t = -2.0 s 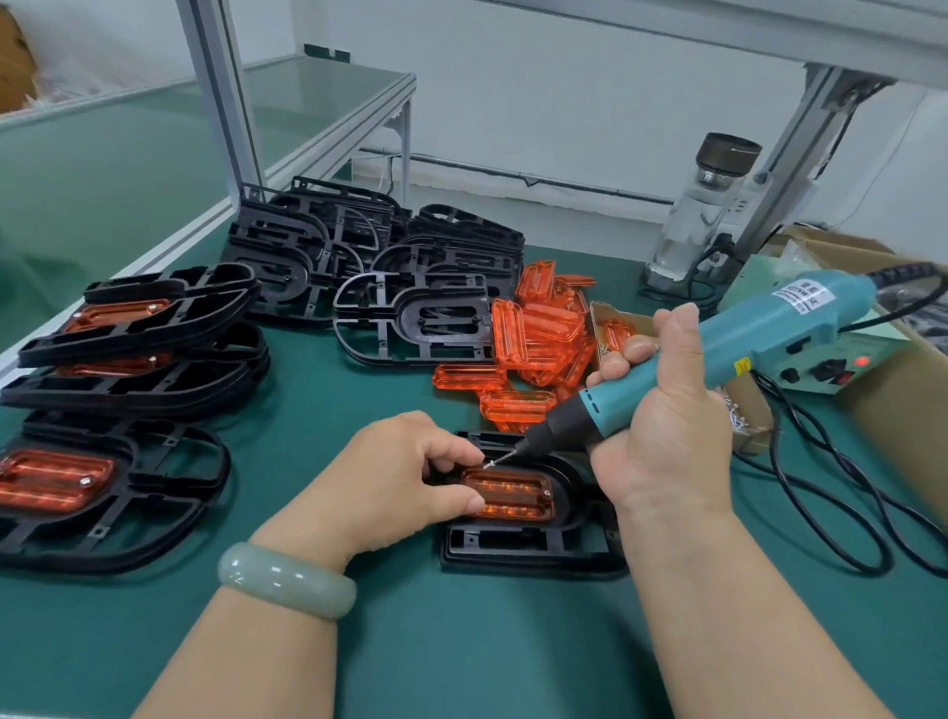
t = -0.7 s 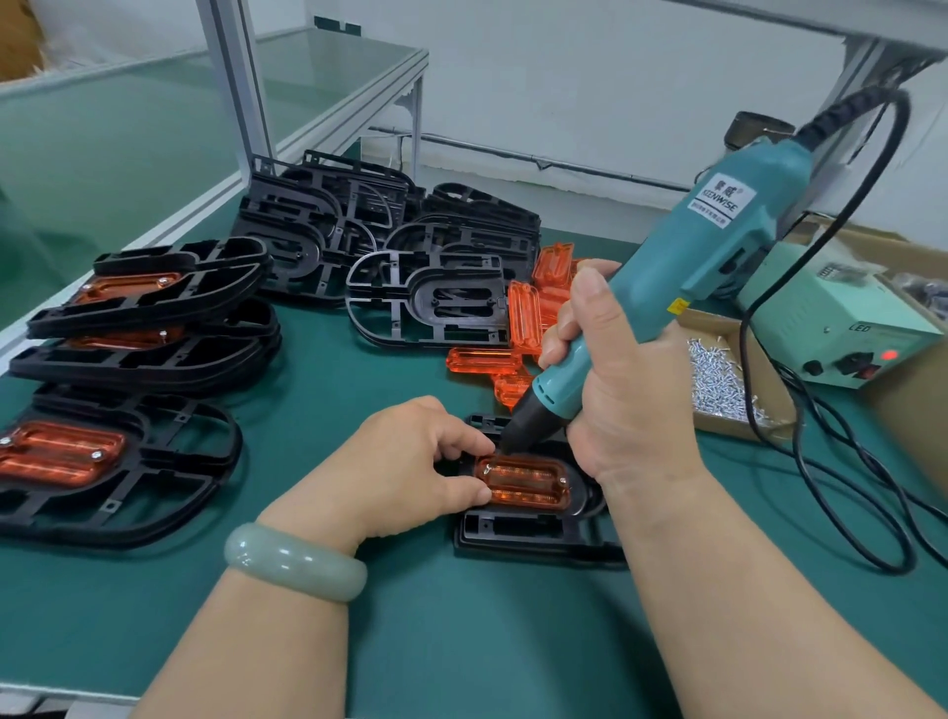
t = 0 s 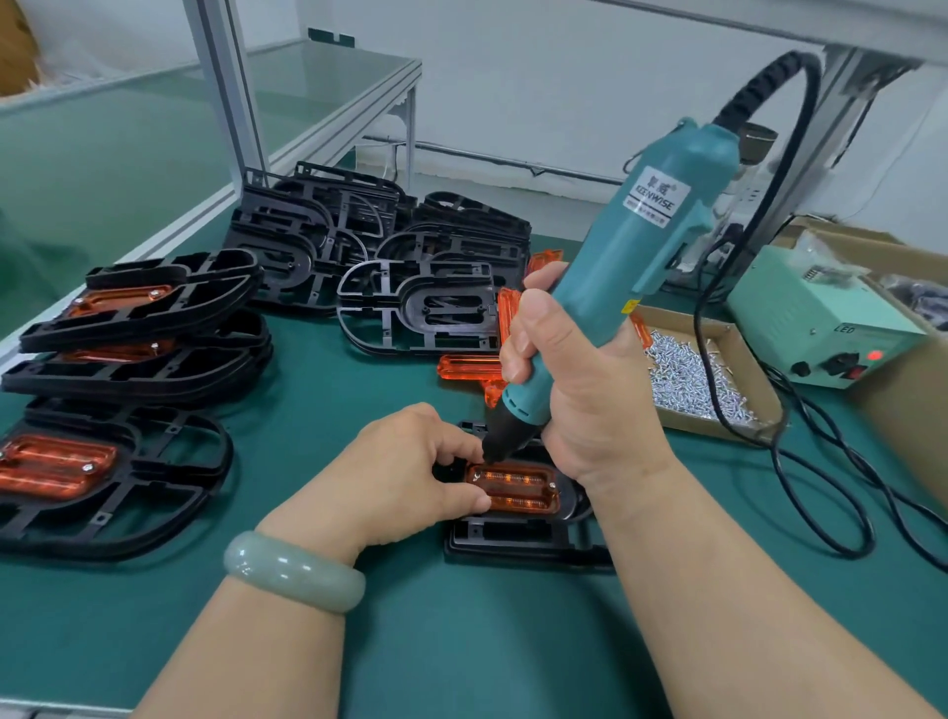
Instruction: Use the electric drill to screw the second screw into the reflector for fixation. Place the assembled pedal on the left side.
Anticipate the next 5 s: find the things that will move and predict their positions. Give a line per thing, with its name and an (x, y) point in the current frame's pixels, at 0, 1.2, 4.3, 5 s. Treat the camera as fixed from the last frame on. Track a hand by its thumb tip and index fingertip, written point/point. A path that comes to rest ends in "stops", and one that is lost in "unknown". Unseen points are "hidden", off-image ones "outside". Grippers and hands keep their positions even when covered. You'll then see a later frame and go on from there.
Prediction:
teal electric screwdriver: (622, 274) (618, 283) hidden (713, 405)
black plastic pedal base: (526, 511) (523, 510) (127, 454) (112, 412)
left hand: (496, 497)/(503, 452) (496, 497)/(496, 468) (151, 517)/(246, 379) (225, 435)/(223, 341)

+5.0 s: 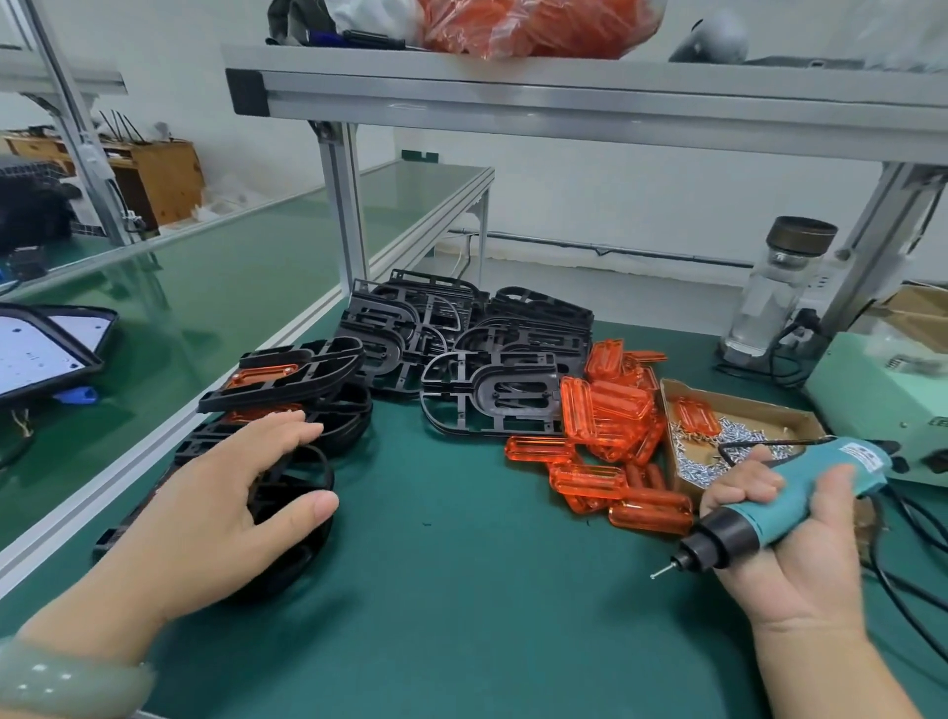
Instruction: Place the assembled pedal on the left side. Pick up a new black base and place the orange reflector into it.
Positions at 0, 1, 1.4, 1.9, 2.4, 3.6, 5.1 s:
teal electric screwdriver: (782, 501) (770, 491) (777, 480) (785, 489) (795, 501) (800, 500) (780, 494)
black plastic pedal base: (499, 393) (513, 390) (512, 386) (469, 368) (516, 419) (598, 587) (599, 602)
left hand: (338, 503)/(339, 426) (525, 361)/(529, 330) (516, 342)/(523, 328) (469, 313)/(477, 268) (480, 387)/(479, 384) (578, 572)/(561, 579) (521, 442)/(530, 438)
right hand: (851, 467)/(770, 452) (833, 442)/(762, 443) (861, 443)/(759, 434) (865, 438)/(768, 439) (854, 457)/(782, 449) (868, 460)/(788, 446) (838, 452)/(767, 444)

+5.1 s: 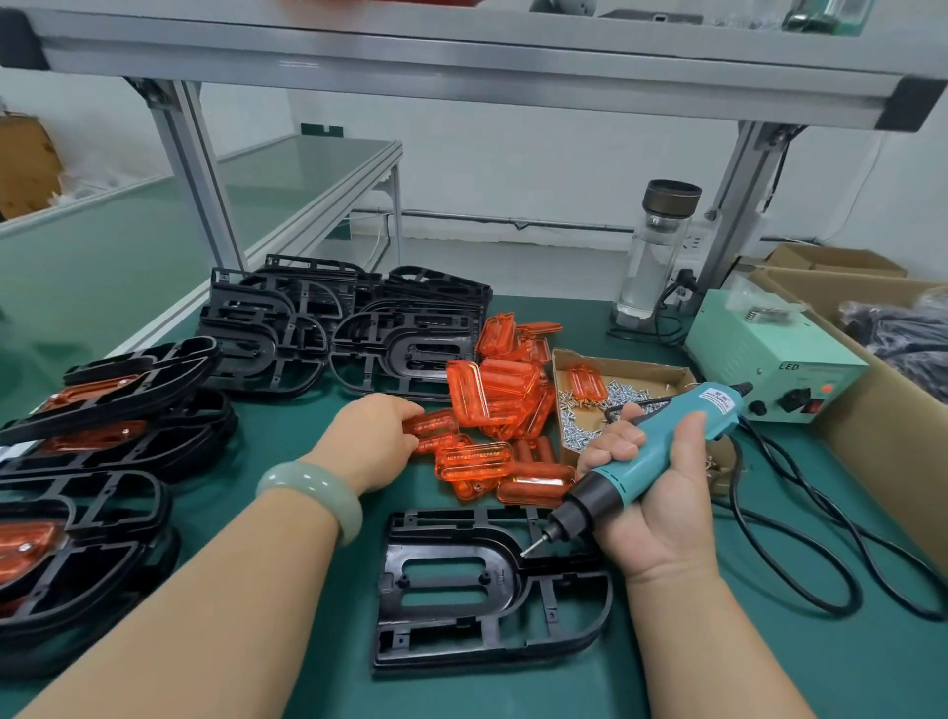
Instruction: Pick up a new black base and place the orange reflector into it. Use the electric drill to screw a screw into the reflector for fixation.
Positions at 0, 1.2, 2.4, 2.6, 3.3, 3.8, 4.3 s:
teal electric screwdriver: (649, 455) (654, 459) (659, 460) (664, 458) (678, 454) stops
black plastic pedal base: (489, 587) (489, 587) (490, 578) (492, 577) (538, 586) stops
orange reflector: (431, 430) (437, 515) (453, 573) (456, 571) (460, 562) stops
left hand: (410, 432)/(422, 426) (428, 474)/(430, 486) (449, 555)/(460, 552) (450, 552)/(458, 552) (592, 407)/(609, 413) (598, 413)/(593, 428) (617, 392)/(631, 404)
right hand: (696, 408)/(636, 408) (707, 412)/(642, 408) (711, 412)/(645, 408) (720, 411)/(654, 407) (736, 403)/(666, 398) stops

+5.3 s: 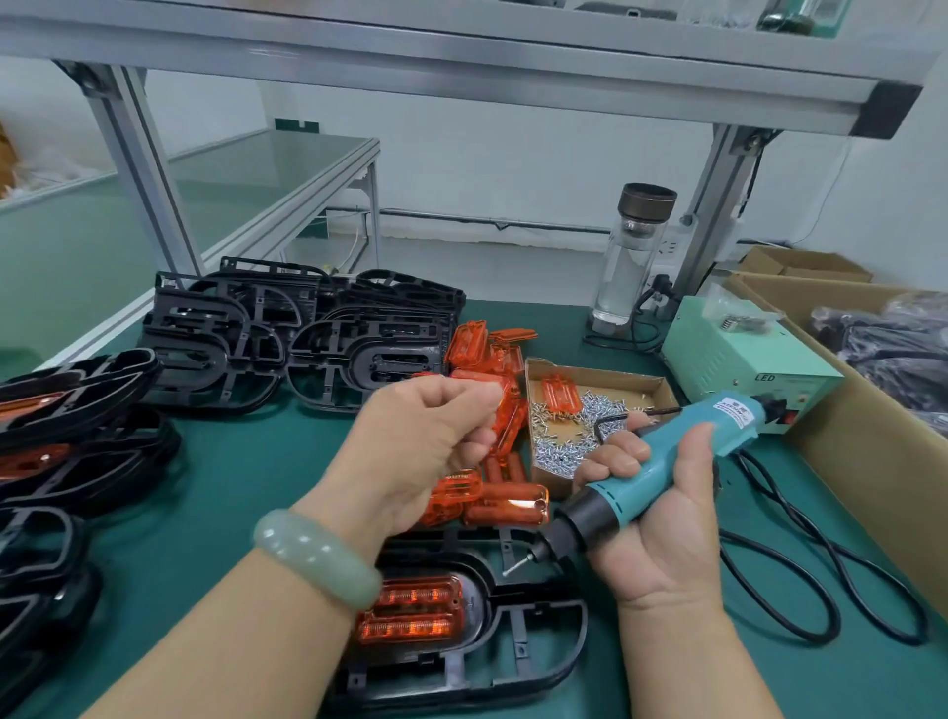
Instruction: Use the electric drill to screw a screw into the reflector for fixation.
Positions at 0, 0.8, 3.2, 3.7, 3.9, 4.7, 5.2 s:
teal electric screwdriver: (655, 470) (659, 475) hidden (692, 473) (690, 471) (701, 462) (699, 452)
black plastic pedal base: (459, 617) (459, 617) (459, 617) (459, 617) (456, 618) (485, 618) (483, 619)
orange reflector: (409, 609) (409, 609) (409, 609) (409, 609) (418, 611) (455, 612) (454, 615)
small silver screw: hidden (464, 506) (476, 511) (485, 504) (486, 518) (493, 572) (493, 590)
left hand: (505, 391)/(500, 405) (447, 501)/(459, 510) (460, 508)/(484, 511) (423, 548)/(426, 555) (430, 592)/(445, 572) (459, 592)/(475, 576) (459, 593)/(475, 583)
right hand: (702, 418)/(640, 418) (689, 420)/(658, 422) unknown

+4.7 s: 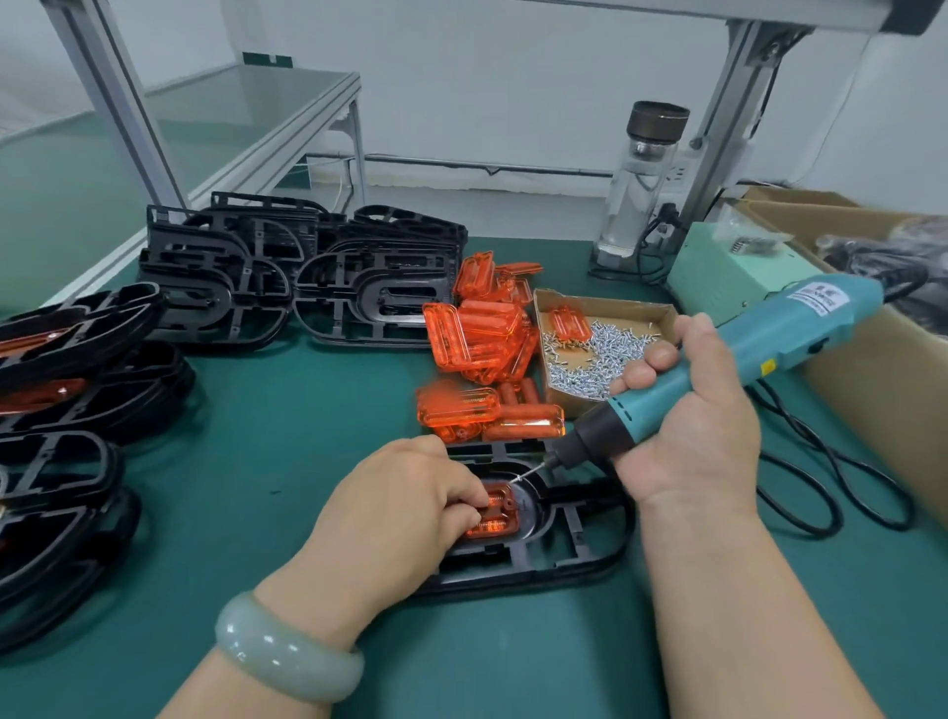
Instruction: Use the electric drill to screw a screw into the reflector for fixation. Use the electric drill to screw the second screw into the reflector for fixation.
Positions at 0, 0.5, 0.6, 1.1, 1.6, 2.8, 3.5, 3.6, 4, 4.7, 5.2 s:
teal electric screwdriver: (718, 366) (718, 355) (718, 353) (707, 344) (685, 321) (636, 291) (637, 297) (638, 297) (656, 298) (685, 333) (724, 364)
small silver screw: (515, 480) (518, 492) (517, 491) (513, 498) stops
left hand: (484, 499)/(499, 486) (484, 500)/(499, 491) (483, 500)/(498, 492) (481, 500)/(498, 488) (482, 499)/(500, 488) (496, 494)/(499, 488) (496, 494)/(495, 487) (496, 495)/(498, 486) (491, 494)/(498, 489) (492, 497)/(495, 494) (504, 444)/(514, 442)
right hand: (682, 314)/(680, 329) (660, 316)/(663, 332) (656, 316)/(659, 332) (637, 314)/(644, 329) (604, 305)/(612, 311) (537, 326)/(544, 307) (534, 322)/(545, 298) (540, 320)/(546, 300) (565, 317)/(565, 300) (659, 297)/(639, 296) (723, 320)/(696, 318)

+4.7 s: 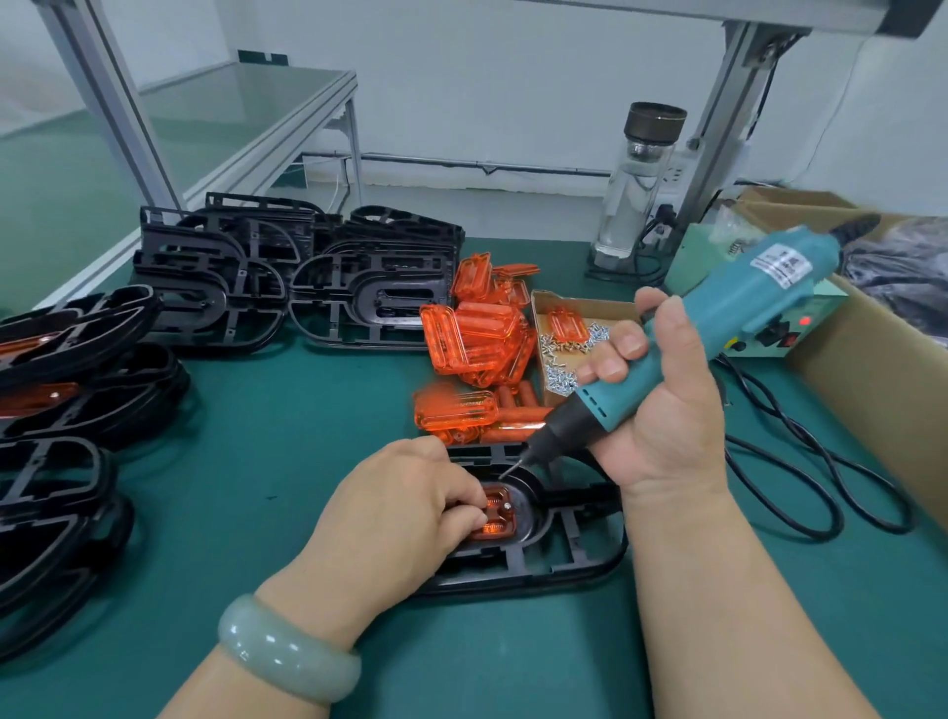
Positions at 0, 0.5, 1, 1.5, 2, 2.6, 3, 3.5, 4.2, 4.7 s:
teal electric screwdriver: (684, 338) (723, 368) (718, 370) (715, 370) (715, 372) (714, 374) (706, 373) (699, 384) (691, 384) (686, 384)
left hand: (490, 502)/(494, 498) (502, 449)/(512, 447) (565, 352)/(600, 338) (568, 362)/(577, 372) (593, 351)/(603, 353) (592, 321)/(607, 324) (539, 322)/(549, 312) (469, 427)/(479, 399) (484, 438)/(499, 411) (502, 441)/(521, 444)
right hand: (658, 302)/(638, 300) (722, 324)/(695, 322) (722, 322)/(691, 319) (720, 323)/(688, 322) (722, 324)/(688, 323) (723, 323)/(689, 326) (722, 324)/(688, 327) (720, 330)/(691, 339) (726, 330)/(688, 339) (721, 331)/(682, 337)

